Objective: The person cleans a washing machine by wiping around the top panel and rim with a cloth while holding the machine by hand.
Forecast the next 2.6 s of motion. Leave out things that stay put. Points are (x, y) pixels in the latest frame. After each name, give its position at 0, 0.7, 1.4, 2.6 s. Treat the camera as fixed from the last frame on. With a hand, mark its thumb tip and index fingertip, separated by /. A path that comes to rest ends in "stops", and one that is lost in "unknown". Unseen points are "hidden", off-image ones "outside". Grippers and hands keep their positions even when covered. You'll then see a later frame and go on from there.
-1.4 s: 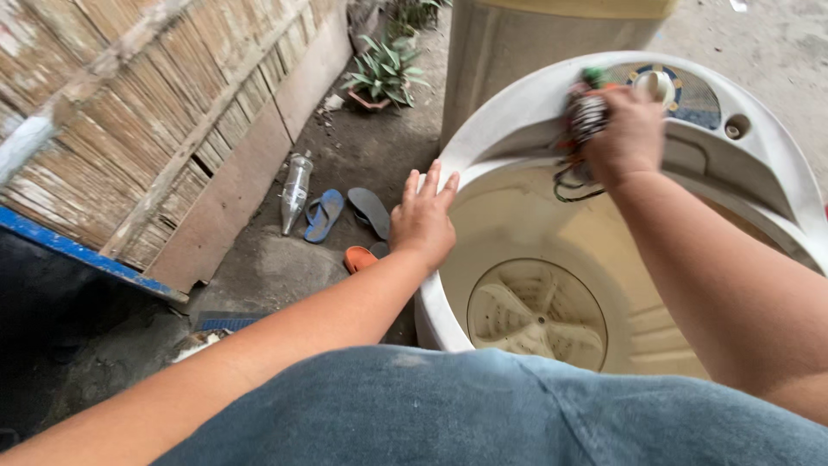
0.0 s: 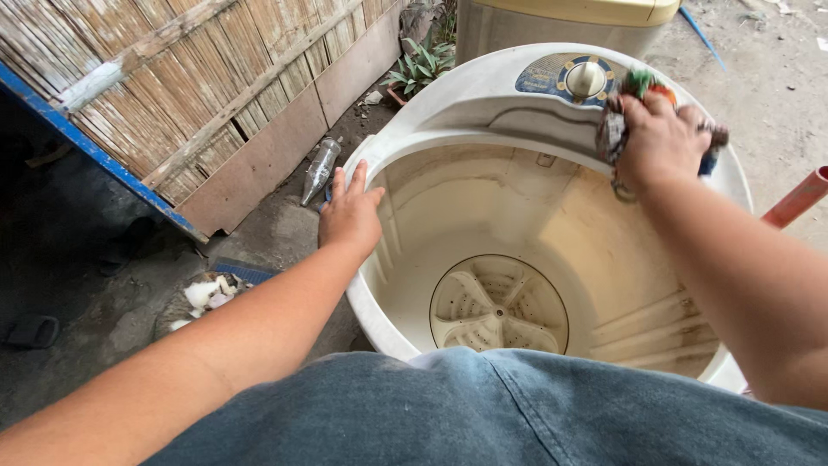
multicolored cleaning cloth: (640, 114) (657, 126) (628, 108) (460, 168)
left hand: (370, 210)/(384, 193) (367, 207)/(385, 195) (360, 209)/(377, 170) (374, 217)/(385, 180)
right hand: (631, 145)/(623, 98) (640, 156)/(638, 119) (625, 145)/(617, 106) (471, 193)/(463, 153)

